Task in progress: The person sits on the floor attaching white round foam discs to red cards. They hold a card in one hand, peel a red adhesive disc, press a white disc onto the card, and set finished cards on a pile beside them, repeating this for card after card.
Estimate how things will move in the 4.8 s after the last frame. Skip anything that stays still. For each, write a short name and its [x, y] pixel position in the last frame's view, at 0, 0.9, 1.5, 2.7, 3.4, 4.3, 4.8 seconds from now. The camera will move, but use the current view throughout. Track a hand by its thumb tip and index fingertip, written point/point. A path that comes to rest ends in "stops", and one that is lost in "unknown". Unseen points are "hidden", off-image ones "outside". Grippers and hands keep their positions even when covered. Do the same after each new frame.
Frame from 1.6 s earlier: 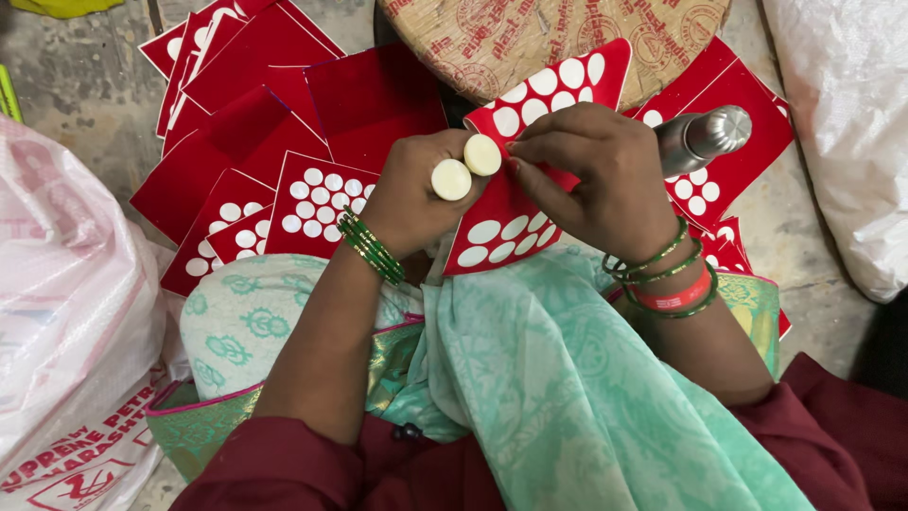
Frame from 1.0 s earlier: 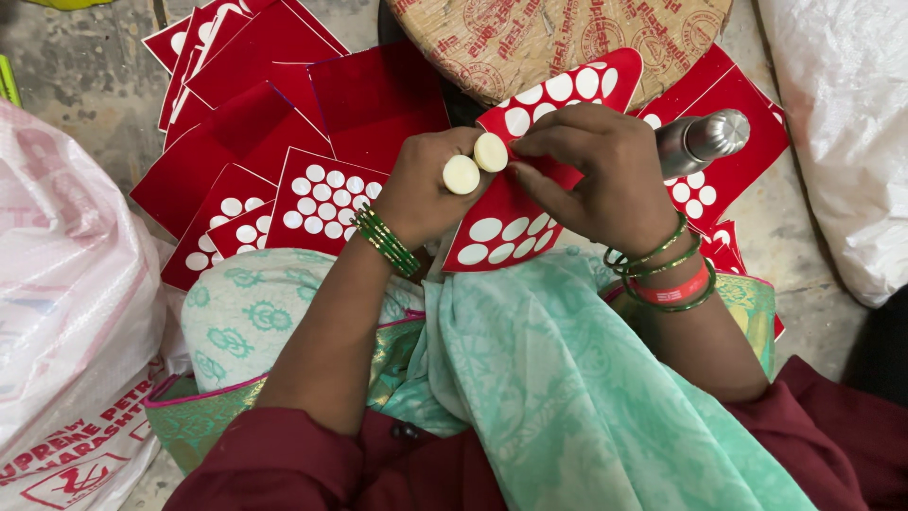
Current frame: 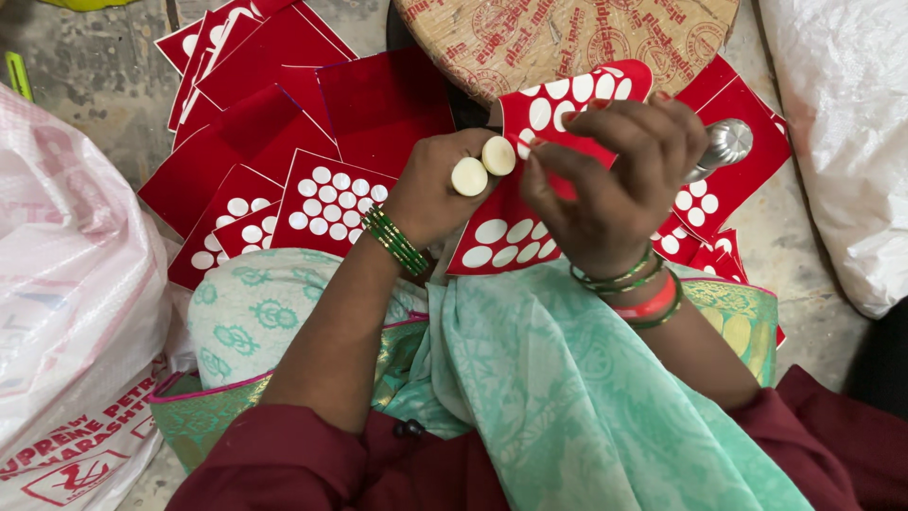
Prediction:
red felt sticker sheet with white circles: [532, 182] [526, 189] [550, 174] [512, 201] [519, 194] [519, 202] [497, 167]
cream plastic chess piece: [498, 156] [493, 157] [462, 146] [495, 151] [489, 148] [506, 150] [441, 104]
cream plastic chess piece: [468, 176] [466, 176] [425, 165] [458, 166] [456, 165] [482, 179] [400, 141]
red adhesive felt disc: [536, 145] [498, 157] [464, 146] [498, 149] [491, 146] [462, 119] [442, 101]
red adhesive felt disc: hidden hidden hidden hidden [542, 136] [481, 177] [400, 139]
left hand: [496, 173]/[510, 147] [495, 173]/[507, 151] [489, 169]/[485, 158] [504, 159]/[499, 115] [498, 160]/[488, 92] [495, 182]/[486, 112] [464, 123]/[456, 73]
right hand: [536, 154]/[552, 159] [512, 203]/[501, 173] [646, 73]/[676, 14] [514, 185]/[525, 149] [556, 133]/[562, 123] [499, 210]/[491, 176] [569, 168]/[625, 76]

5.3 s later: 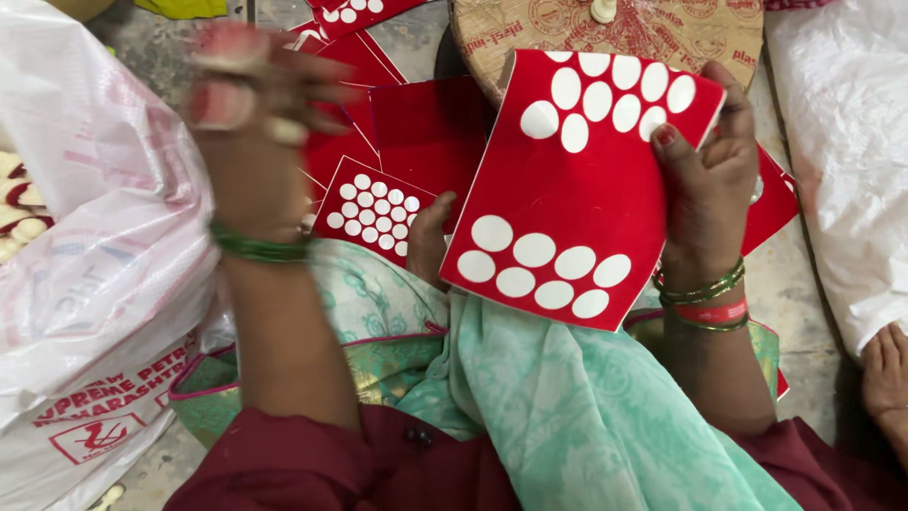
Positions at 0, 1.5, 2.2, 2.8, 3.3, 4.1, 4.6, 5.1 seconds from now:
red felt sticker sheet with white circles: [579, 187] [506, 154] [563, 131] [549, 159] [542, 183] [487, 214] stops
cream plastic chess piece: hidden hidden [468, 93] [484, 114] [473, 124] [450, 115] [471, 125] [480, 128]
cream plastic chess piece: hidden hidden [460, 126] [461, 137] [463, 155] [439, 151] [458, 160] [471, 164]
left hand: [253, 76]/[280, 54] [470, 130]/[477, 116] [494, 125]/[500, 106] [496, 130]/[510, 130] [518, 172]/[494, 168] [504, 173]/[481, 174] [506, 179]/[484, 170] [507, 178]/[498, 152]
right hand: [657, 126]/[709, 61] outside [497, 136]/[490, 122] [594, 128]/[625, 93] [590, 130]/[612, 92] [518, 195]/[534, 144] [521, 197]/[517, 172] [528, 184]/[522, 172]

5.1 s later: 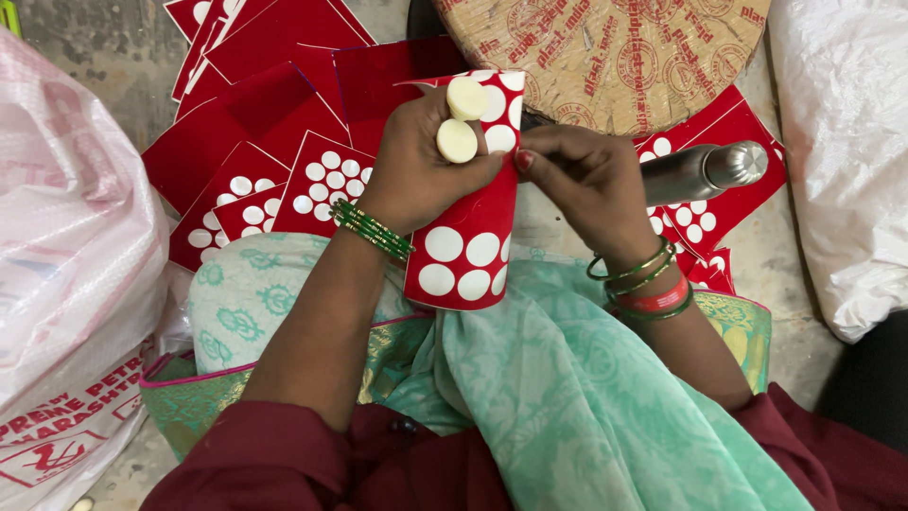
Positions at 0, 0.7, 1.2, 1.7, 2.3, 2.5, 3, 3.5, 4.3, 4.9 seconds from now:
red felt sticker sheet with white circles: [472, 202] [487, 211] [485, 226] [482, 227] [484, 220] [484, 213] [517, 177] [525, 197] [475, 193] [478, 195]
cream plastic chess piece: [467, 98] [481, 115] [501, 131] [501, 132] [486, 119] [457, 100] [411, 74] [478, 124] [437, 100] [444, 106]
cream plastic chess piece: [457, 141] [475, 158] [491, 173] [490, 174] [477, 163] [460, 151] [412, 124] [459, 163] [428, 145] [435, 149]
red adhesive felt disc: [519, 153] [574, 121] [498, 169] [494, 171] [469, 156] [461, 151] [412, 124] [460, 162] [428, 145] [436, 149]
left hand: [499, 156]/[488, 127] [518, 176]/[515, 123] [521, 192]/[533, 140] [521, 194]/[532, 143] [520, 181]/[523, 122] [505, 167]/[505, 120] [473, 146]/[452, 105] [497, 165]/[487, 124] [481, 166]/[473, 130] [491, 167]/[476, 140]
right hand: [523, 162]/[515, 149] [584, 139]/[592, 128] [521, 180]/[521, 186] [509, 180]/[509, 184] [460, 239]/[470, 159] [471, 240]/[484, 160] [592, 108]/[590, 86] [555, 126]/[556, 107] [490, 197]/[505, 139] [515, 173]/[514, 155]

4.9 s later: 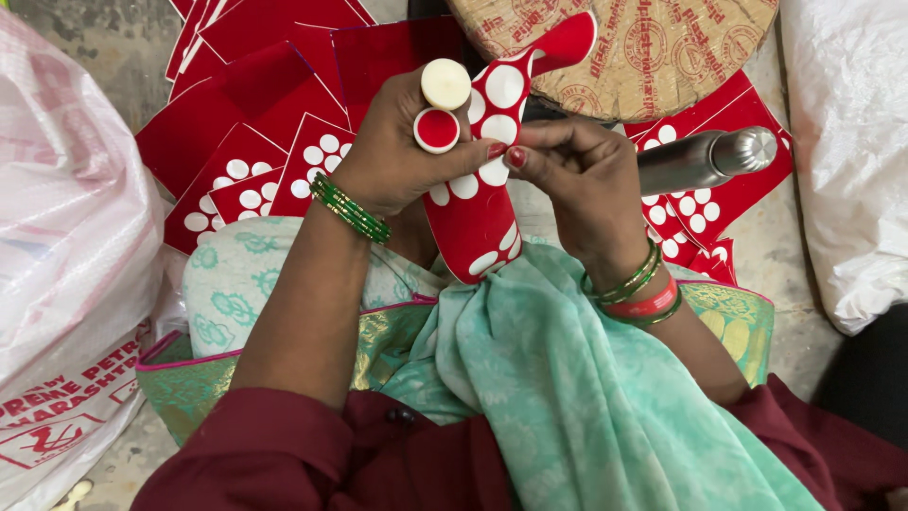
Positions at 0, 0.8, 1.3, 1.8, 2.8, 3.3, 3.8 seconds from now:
red felt sticker sheet with white circles: [480, 177] [512, 186] [506, 194] [521, 200] [511, 184] [501, 155] [479, 138]
cream plastic chess piece: [445, 84] [501, 127] [508, 132] [509, 138] hidden hidden hidden
cream plastic chess piece: [436, 129] [480, 158] [485, 162] [491, 170] hidden hidden hidden
red adhesive felt disc: [437, 129] [483, 159] [488, 162] [494, 169] hidden hidden hidden
red adhesive felt disc: hidden [541, 128] [516, 130] [514, 137] hidden hidden hidden
left hand: [493, 149]/[478, 120] [511, 152]/[514, 108] [513, 159]/[522, 113] [524, 167]/[526, 123] outside [486, 103]/[467, 54] [452, 87]/[459, 81]
right hand: [517, 156]/[517, 136] [539, 145]/[564, 139] [519, 156]/[536, 154] [500, 194]/[507, 125] [556, 114]/[567, 87] unknown

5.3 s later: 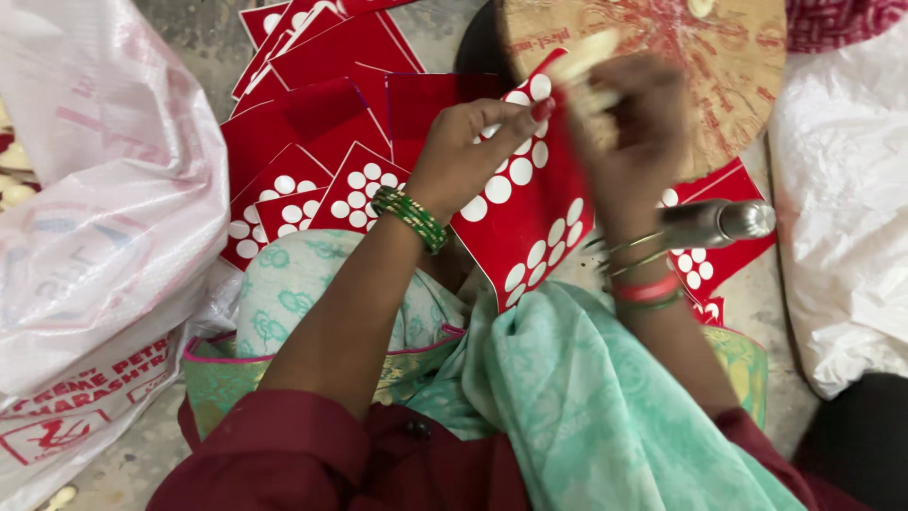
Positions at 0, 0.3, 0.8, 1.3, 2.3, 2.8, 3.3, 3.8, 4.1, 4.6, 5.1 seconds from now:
red felt sticker sheet with white circles: [528, 192] [499, 206] [547, 178] [533, 197] [512, 218] [525, 217] [524, 236] [521, 237] [521, 238] [519, 235] [548, 244]
cream plastic chess piece: [593, 51] [493, 94] [490, 92] [497, 116] [515, 149] [516, 154] [536, 170] [537, 172] [535, 171] [532, 170] [506, 164]
cream plastic chess piece: [570, 71] [466, 108] [462, 108] [466, 144] [478, 169] [480, 172] [500, 185] [501, 186] [500, 186] [494, 181] [461, 175]
red adhesive felt disc: hidden hidden hidden hidden [547, 185] [585, 179] [556, 173] [547, 172] [542, 172] [537, 171] [506, 164]
left hand: [537, 114]/[532, 135] [505, 100]/[515, 113] [508, 111]/[516, 138] [532, 164]/[506, 149] [538, 185]/[531, 158] [536, 190]/[527, 162] [546, 201]/[544, 172] [535, 204]/[545, 173] [532, 206]/[542, 172] [539, 205]/[538, 174] [541, 223]/[544, 196]
right hand: [572, 107]/[599, 75] [483, 165]/[506, 112] [624, 144]/[648, 110] [590, 160]/[608, 136] [549, 195]/[552, 174] [605, 177]/[601, 166] [561, 189]/[574, 195] [543, 195]/[563, 199] [537, 190]/[554, 193] [512, 245]/[552, 158] [626, 258]/[719, 149]

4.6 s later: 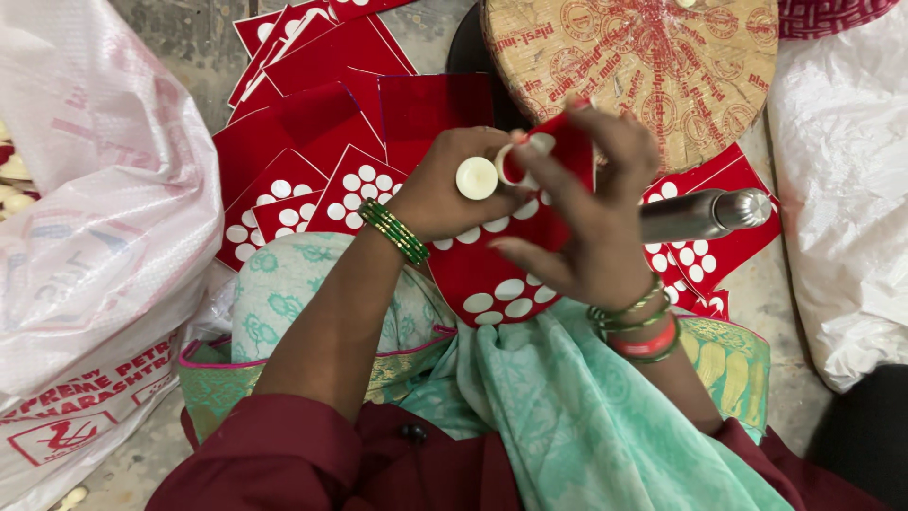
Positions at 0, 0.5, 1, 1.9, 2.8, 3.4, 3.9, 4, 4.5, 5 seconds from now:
red felt sticker sheet with white circles: [504, 230] [526, 236] [564, 325] [583, 179] [543, 180] [607, 186] [627, 172] [625, 178] [603, 183] [831, 372]
cream plastic chess piece: [514, 165] [481, 159] [449, 199] hidden hidden hidden hidden hidden hidden hidden
cream plastic chess piece: [477, 177] [437, 171] [397, 221] [477, 89] [446, 100] [512, 158] [506, 148] [499, 143] [494, 137] [506, 139]
red adhesive felt disc: [515, 165] [481, 159] [451, 199] hidden hidden hidden hidden hidden hidden hidden
left hand: [521, 199]/[520, 168] [517, 215]/[521, 189] [479, 252]/[496, 225] [520, 85]/[505, 59] [508, 107]/[513, 53] [563, 140]/[603, 91] [562, 136]/[588, 68] [564, 132]/[579, 73] [552, 119]/[572, 58] [558, 120]/[594, 85]
right hand: [491, 239]/[525, 151] [596, 246]/[686, 135] [656, 312]/[653, 282] [665, 158]/[655, 129] [612, 169]/[630, 128] [623, 235]/[662, 187] [647, 226]/[690, 179] [651, 229]/[694, 178] [627, 259]/[657, 209] [843, 379]/[896, 382]

